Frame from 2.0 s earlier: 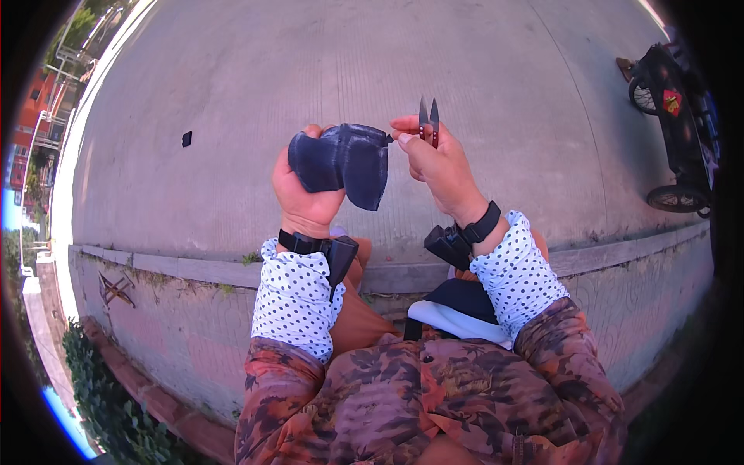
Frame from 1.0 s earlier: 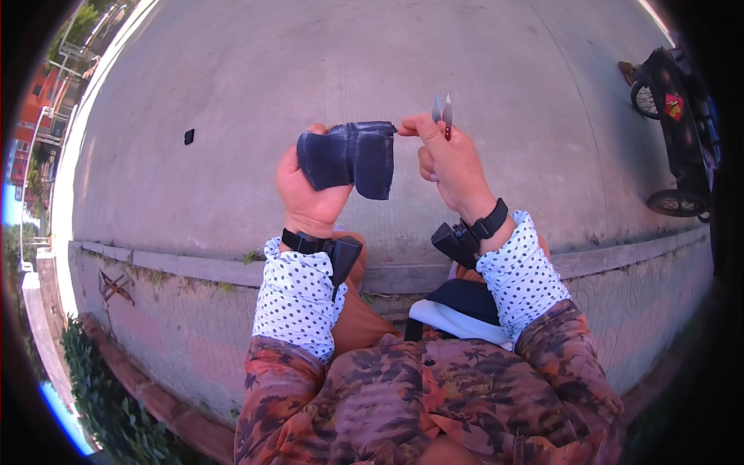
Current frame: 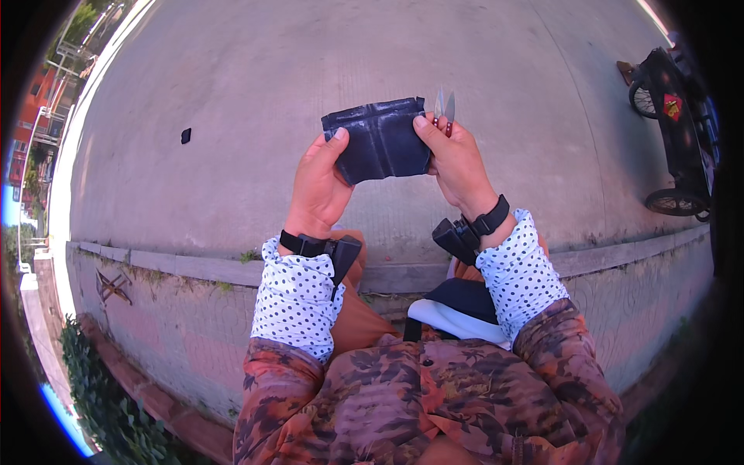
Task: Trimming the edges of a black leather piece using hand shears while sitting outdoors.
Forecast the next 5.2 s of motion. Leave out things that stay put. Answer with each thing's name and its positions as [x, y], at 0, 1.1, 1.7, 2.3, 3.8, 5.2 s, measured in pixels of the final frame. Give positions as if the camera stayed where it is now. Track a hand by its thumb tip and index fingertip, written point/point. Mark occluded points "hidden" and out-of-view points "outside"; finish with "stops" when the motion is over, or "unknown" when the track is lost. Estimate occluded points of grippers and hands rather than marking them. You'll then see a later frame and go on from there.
black leather piece: [377, 141] [328, 135] [343, 138] [344, 138] [347, 138] [340, 138]
small hand shears: [444, 115] [383, 160] [381, 156] [380, 155] [390, 159] [382, 159]
left hand: [343, 130]/[357, 120] [317, 129]/[321, 122] [333, 131]/[340, 122] [333, 131]/[342, 124] [359, 143]/[357, 129] [331, 131]/[335, 119]
right hand: [420, 119]/[415, 123] [387, 152]/[373, 169] [383, 147]/[371, 173] [384, 148]/[376, 171] [393, 136]/[383, 171] [391, 145]/[377, 178]

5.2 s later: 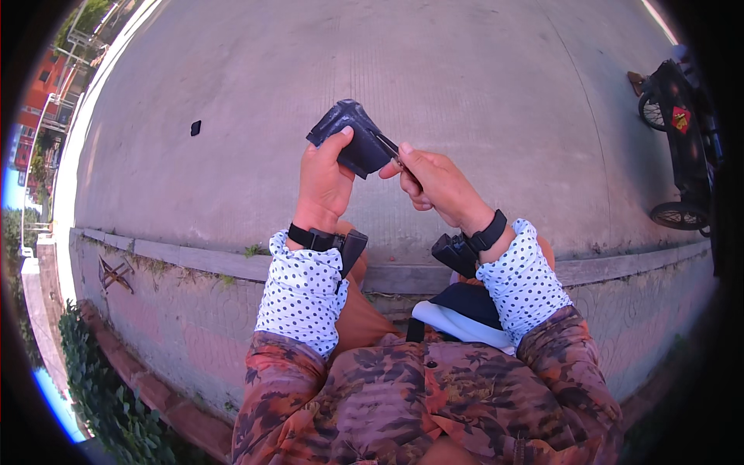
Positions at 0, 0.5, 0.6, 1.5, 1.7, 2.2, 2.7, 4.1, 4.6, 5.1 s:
black leather piece: [355, 136] [359, 139] [356, 139] [369, 134] [376, 134] [376, 133] [372, 139] [386, 140] [381, 144] [381, 143]
small hand shears: [395, 158] [389, 146] [387, 147] [396, 149] [401, 153] [395, 148] [390, 143] [388, 132] [388, 132] [395, 126]
left hand: [347, 129]/[351, 117] [352, 130]/[354, 121] [348, 129]/[350, 118] [367, 135]/[375, 126] [373, 139]/[382, 129] [372, 136]/[379, 128] [361, 130]/[363, 126] [370, 135]/[378, 134] [372, 137]/[374, 137] [379, 142]/[381, 137]
right hand: [405, 145]/[389, 177] [404, 144]/[397, 171] [401, 146]/[397, 170] [402, 132]/[393, 158] [403, 129]/[399, 156] [397, 130]/[397, 153] [397, 138]/[393, 156] [398, 128]/[399, 151] [401, 127]/[395, 149] [409, 123]/[404, 148]

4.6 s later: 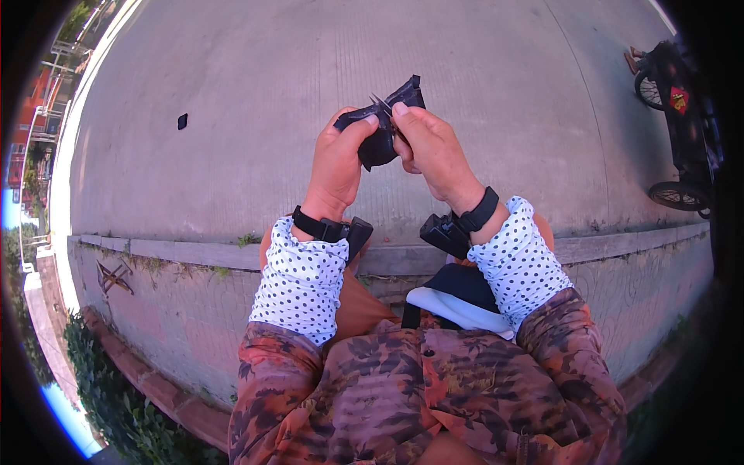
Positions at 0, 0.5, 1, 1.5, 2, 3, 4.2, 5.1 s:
small hand shears: [386, 112] [394, 106] [391, 105] [389, 100] [386, 97] [429, 92] [408, 105] [408, 111]
left hand: [369, 118]/[371, 117] [377, 123]/[379, 118] [381, 124]/[380, 121] [380, 123]/[382, 118] [377, 120]/[382, 116] [375, 120]/[376, 112] [353, 113]/[362, 107] [365, 118]/[366, 104]
right hand: [399, 107]/[393, 130] [409, 102]/[403, 128] [405, 104]/[403, 127] [403, 103]/[399, 126] [404, 101]/[400, 126] [421, 104]/[422, 108] [405, 120]/[402, 121] [402, 129]/[399, 125]

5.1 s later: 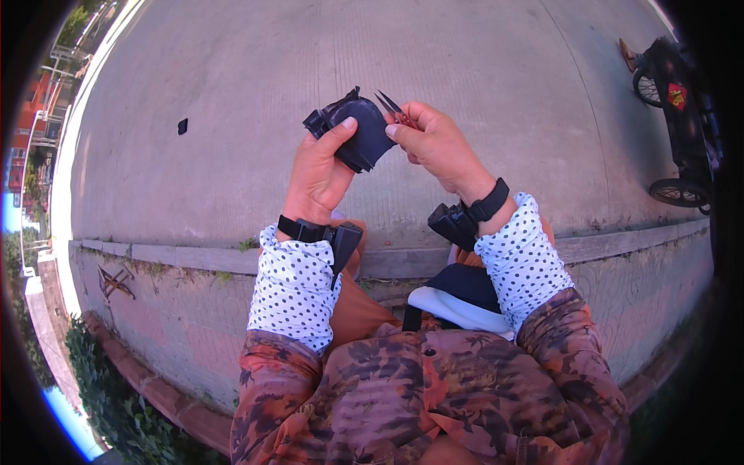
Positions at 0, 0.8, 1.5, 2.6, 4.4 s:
black leather piece: [355, 130] [327, 126] [341, 127] [346, 126] [355, 131]
small hand shears: [395, 112] [393, 126] [383, 127] [381, 124] [378, 116]
left hand: [351, 121]/[353, 107] [318, 114]/[320, 104] [334, 111]/[339, 105] [344, 118]/[344, 106] [357, 123]/[356, 111]
right hand: [389, 130]/[386, 127] [405, 123]/[392, 142] [392, 124]/[380, 144] [393, 126]/[384, 143] [389, 118]/[391, 140]

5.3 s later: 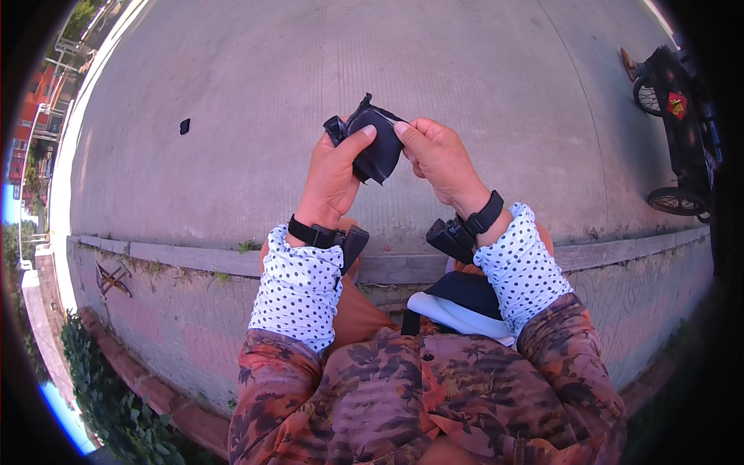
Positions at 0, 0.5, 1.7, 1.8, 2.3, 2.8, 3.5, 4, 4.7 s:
black leather piece: [372, 141] [374, 146] [337, 131] [337, 132] [351, 137] [350, 136] [347, 135] [358, 134] [359, 138]
small hand shears: [391, 121] [390, 121] [393, 139] [393, 141] [385, 130] [384, 130] [381, 135] [380, 126] [382, 127]
left hand: [370, 127]/[366, 122] [368, 127]/[369, 125] [325, 116]/[334, 107] [322, 118]/[330, 108] [339, 119]/[350, 114] [339, 118]/[347, 112] [350, 125]/[345, 112] [365, 127]/[358, 114] [352, 119]/[351, 114]

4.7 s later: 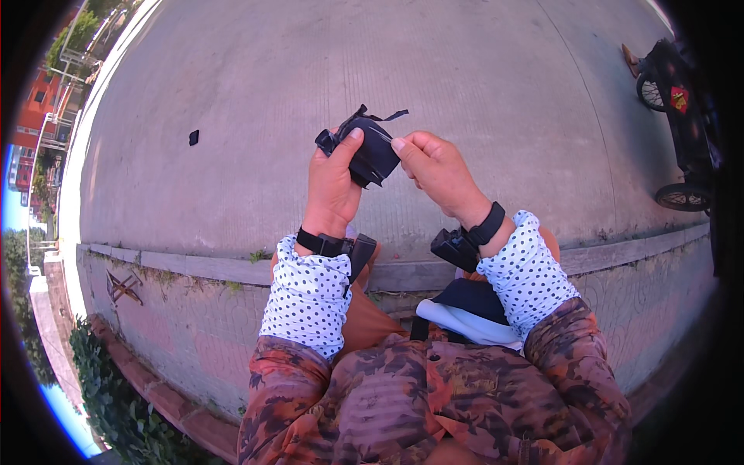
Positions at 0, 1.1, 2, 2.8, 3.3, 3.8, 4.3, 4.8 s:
black leather piece: [364, 149] [369, 154] [367, 158] [388, 167] [367, 184] [376, 190] [332, 150] [323, 152]
small hand shears: [386, 138] [390, 139] [389, 140] [415, 133] [397, 125] [395, 133] [407, 139] [384, 160]
left hand: [357, 131]/[356, 126] [354, 131]/[363, 128] [354, 135]/[370, 131] [384, 144]/[385, 141] [370, 172]/[373, 171] [370, 175]/[378, 170] [314, 132]/[327, 127] [301, 136]/[317, 124]
right hand: [398, 144]/[397, 160] [398, 142]/[397, 157] [395, 144]/[393, 157] [409, 137]/[407, 134] [393, 140]/[380, 139] [388, 147]/[377, 148] [416, 128]/[396, 148] [394, 145]/[374, 174]

